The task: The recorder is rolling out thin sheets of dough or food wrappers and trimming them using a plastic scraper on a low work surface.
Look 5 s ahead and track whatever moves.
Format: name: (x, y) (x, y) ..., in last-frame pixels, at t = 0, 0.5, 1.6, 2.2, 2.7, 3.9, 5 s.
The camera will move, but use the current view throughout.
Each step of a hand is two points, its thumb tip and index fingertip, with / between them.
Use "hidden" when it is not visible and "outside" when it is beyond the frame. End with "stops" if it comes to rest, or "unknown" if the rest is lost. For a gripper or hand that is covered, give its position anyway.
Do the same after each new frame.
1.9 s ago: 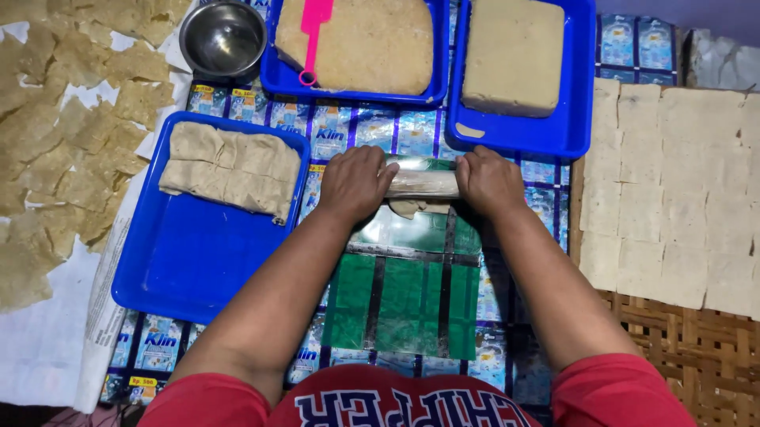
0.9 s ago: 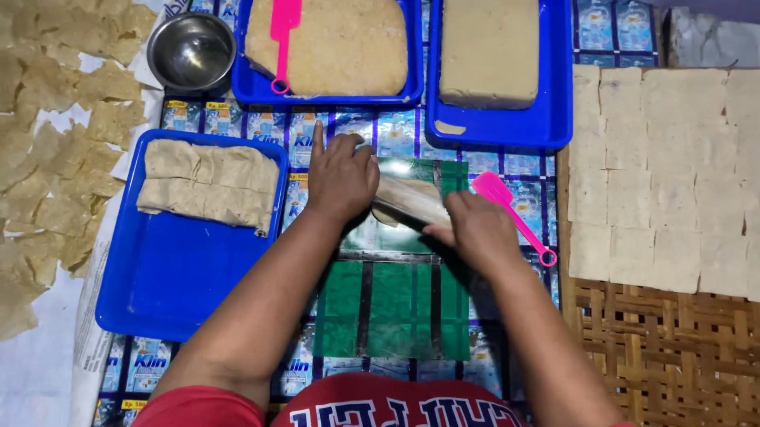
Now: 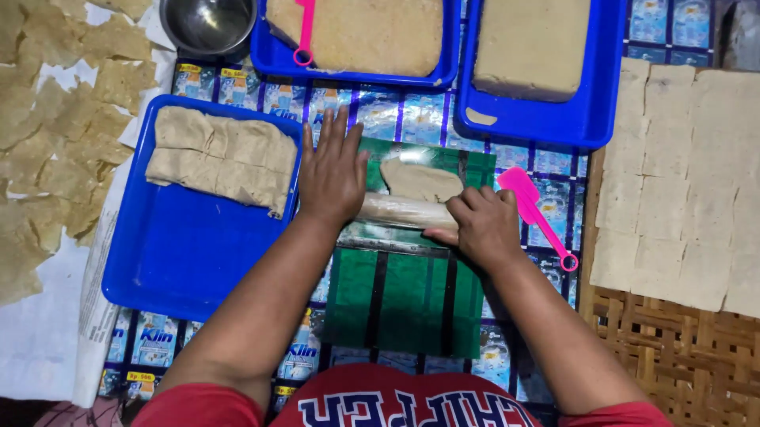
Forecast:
wooden rolling pin: (406, 212) (417, 193) (412, 197) (412, 232) (413, 219) (415, 241) (396, 226)
left hand: (367, 152)/(359, 125) (382, 135)/(372, 95) (376, 142)/(368, 102) (374, 207)/(372, 174) (372, 187)/(370, 160) (437, 186)/(444, 146) (362, 192)/(355, 157)
right hand: (424, 229)/(453, 210) (440, 210)/(473, 191) (452, 159)/(470, 115) (448, 223)/(459, 185) (447, 199)/(460, 165) (419, 270)/(450, 236) (422, 199)/(430, 162)

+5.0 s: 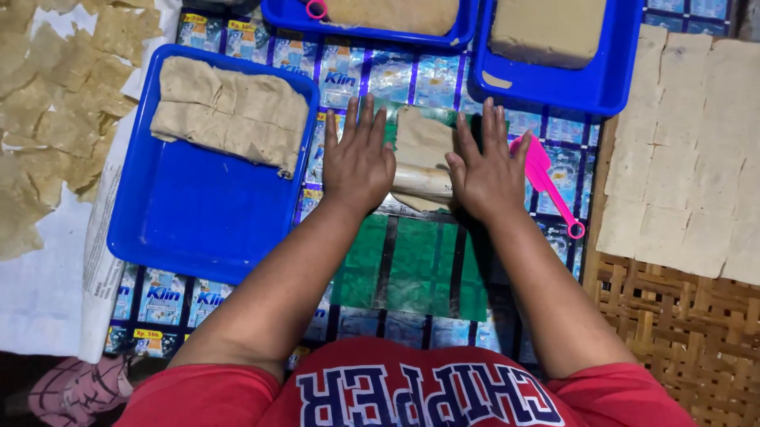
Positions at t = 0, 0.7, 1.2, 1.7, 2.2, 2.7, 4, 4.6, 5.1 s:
wooden rolling pin: (420, 181) (414, 216) (410, 181) (412, 157) (419, 175) (415, 216) (338, 189) (338, 182) (338, 181)
pink plastic scraper: (547, 183) (547, 183) (547, 183) (547, 183) (547, 183) (547, 183) (469, 276) (476, 236) (508, 209)
left hand: (389, 145)/(383, 110) (383, 199)/(376, 161) (380, 142)/(373, 109) (378, 106)/(367, 65) (383, 116)/(369, 73) (379, 202)/(374, 167) (350, 265)/(355, 245) stops
right hand: (449, 154)/(460, 117) (447, 207)/(466, 170) (444, 154)/(474, 121) (446, 128)/(469, 88) (468, 124)/(493, 85) (454, 215)/(475, 179) (463, 290)/(478, 283) (467, 250)/(486, 242) (509, 227)/(521, 216)

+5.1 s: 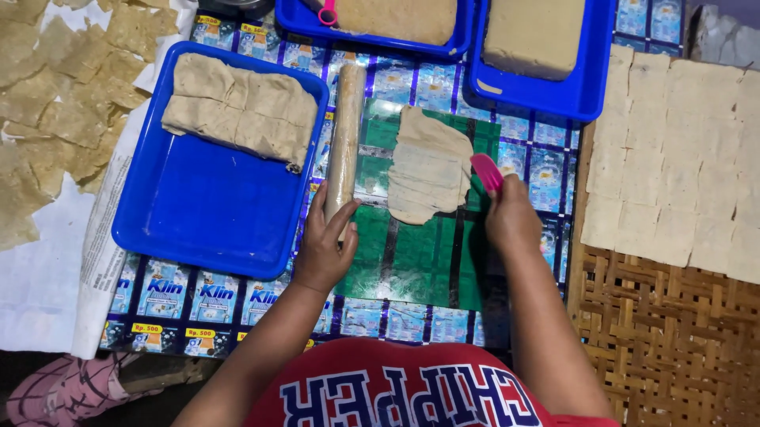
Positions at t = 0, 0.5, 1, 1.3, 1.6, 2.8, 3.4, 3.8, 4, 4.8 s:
pink plastic scraper: (492, 181) (511, 215) (503, 212) (488, 211) (465, 207) (397, 248) (403, 208) (423, 189) (490, 182) (522, 184)
right hand: (494, 195)/(503, 187) (509, 215)/(510, 218) (499, 215)/(503, 217) (485, 213)/(485, 210) (460, 212)/(462, 209) (395, 255)/(406, 246) (405, 208)/(416, 204) (424, 183)/(437, 178) (492, 197)/(501, 193) (520, 190)/(522, 189)

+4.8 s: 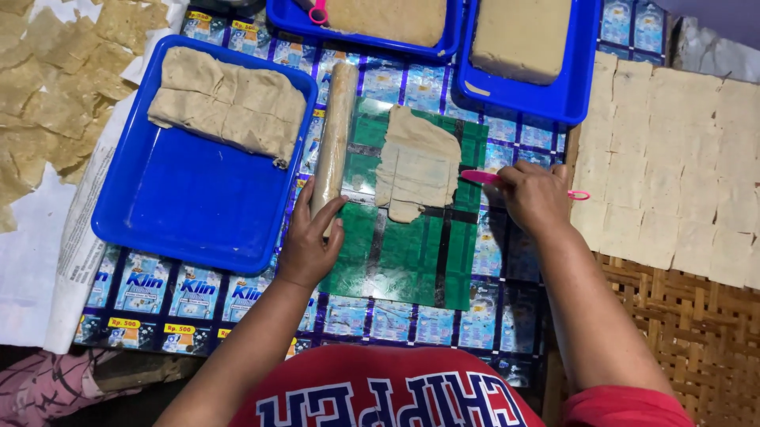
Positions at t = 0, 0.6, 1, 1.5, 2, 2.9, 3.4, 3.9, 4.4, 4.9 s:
pink plastic scraper: (505, 181) (484, 173) (450, 164) (464, 168) (476, 199) (465, 185) (461, 236) (398, 226) (456, 130) (457, 216)
left hand: (338, 220)/(348, 198) (337, 220)/(347, 198) (336, 219)/(345, 198) (335, 220)/(345, 198) (335, 220)/(344, 199) (336, 220)/(346, 199) (336, 219)/(347, 199) (334, 221)/(343, 200) (334, 220)/(342, 197) (356, 217)/(354, 191)
right hand: (503, 188)/(504, 187) (487, 176)/(489, 177) (454, 173)/(457, 168) (479, 190)/(471, 165) (478, 212)/(467, 195) (474, 199)/(479, 197) (467, 237)/(476, 253) (405, 226)/(415, 236) (465, 160)/(465, 133) (447, 225)/(450, 232)

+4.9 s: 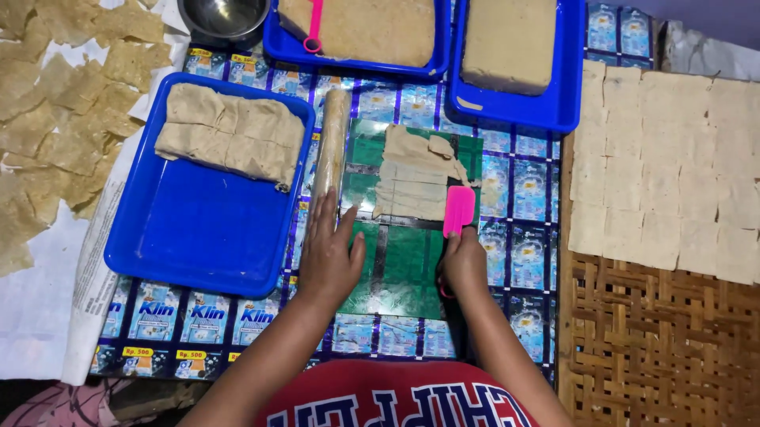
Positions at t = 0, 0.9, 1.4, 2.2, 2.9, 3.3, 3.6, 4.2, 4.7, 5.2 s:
pink plastic scraper: (456, 225) (438, 222) (447, 234) (441, 231) (458, 209) stops
cut square dough wrapper: hidden (419, 198) (435, 205) (412, 198) (495, 239) (583, 284) (721, 302) outside outside outside
left hand: (360, 234)/(356, 209) (399, 175)/(420, 189) (417, 188)/(425, 191) (409, 193)/(409, 185) (480, 217)/(485, 207) (575, 265)/(579, 251) (710, 273)/(721, 269) outside outside outside
right hand: (449, 236)/(453, 243) (440, 247)/(443, 242) (449, 247)/(442, 255) (446, 254)/(455, 243) (548, 248)/(515, 238) (630, 306)/(614, 291) outside outside outside outside

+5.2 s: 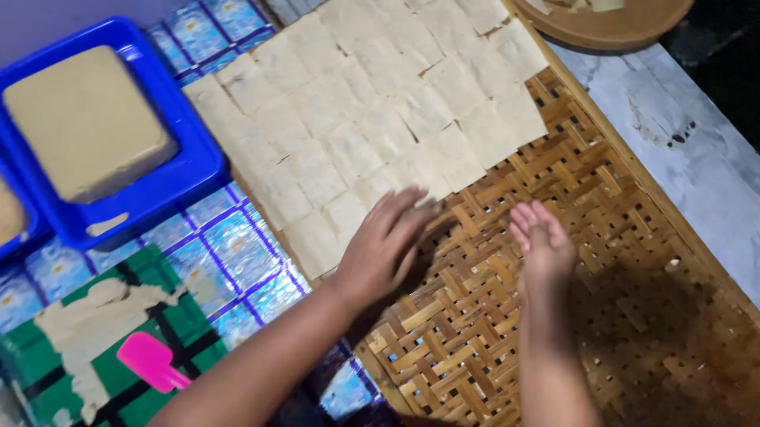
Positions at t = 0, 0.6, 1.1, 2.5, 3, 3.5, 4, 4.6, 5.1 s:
wooden rolling pin: (13, 421) (13, 421) (12, 421) (22, 425) (23, 424) (23, 420) (21, 409) (65, 359) (129, 282)
pink plastic scraper: (164, 370) (164, 370) (156, 424) (210, 379) (131, 318) (173, 349) (156, 292) (211, 277) hidden
rolled sheet of dough: (97, 323) (97, 323) (97, 323) (97, 323) (83, 332) (41, 357) stops
left hand: (420, 231)/(438, 204) outside outside outside outside outside outside outside (49, 318)/(33, 315)
right hand: (536, 228)/(542, 205) (200, 409)/(194, 380) outside/(172, 413) (208, 380)/(209, 382) (143, 343)/(150, 331) (202, 364)/(177, 338) (168, 311)/(160, 287) (210, 289)/(215, 266) (98, 261)/(131, 248)

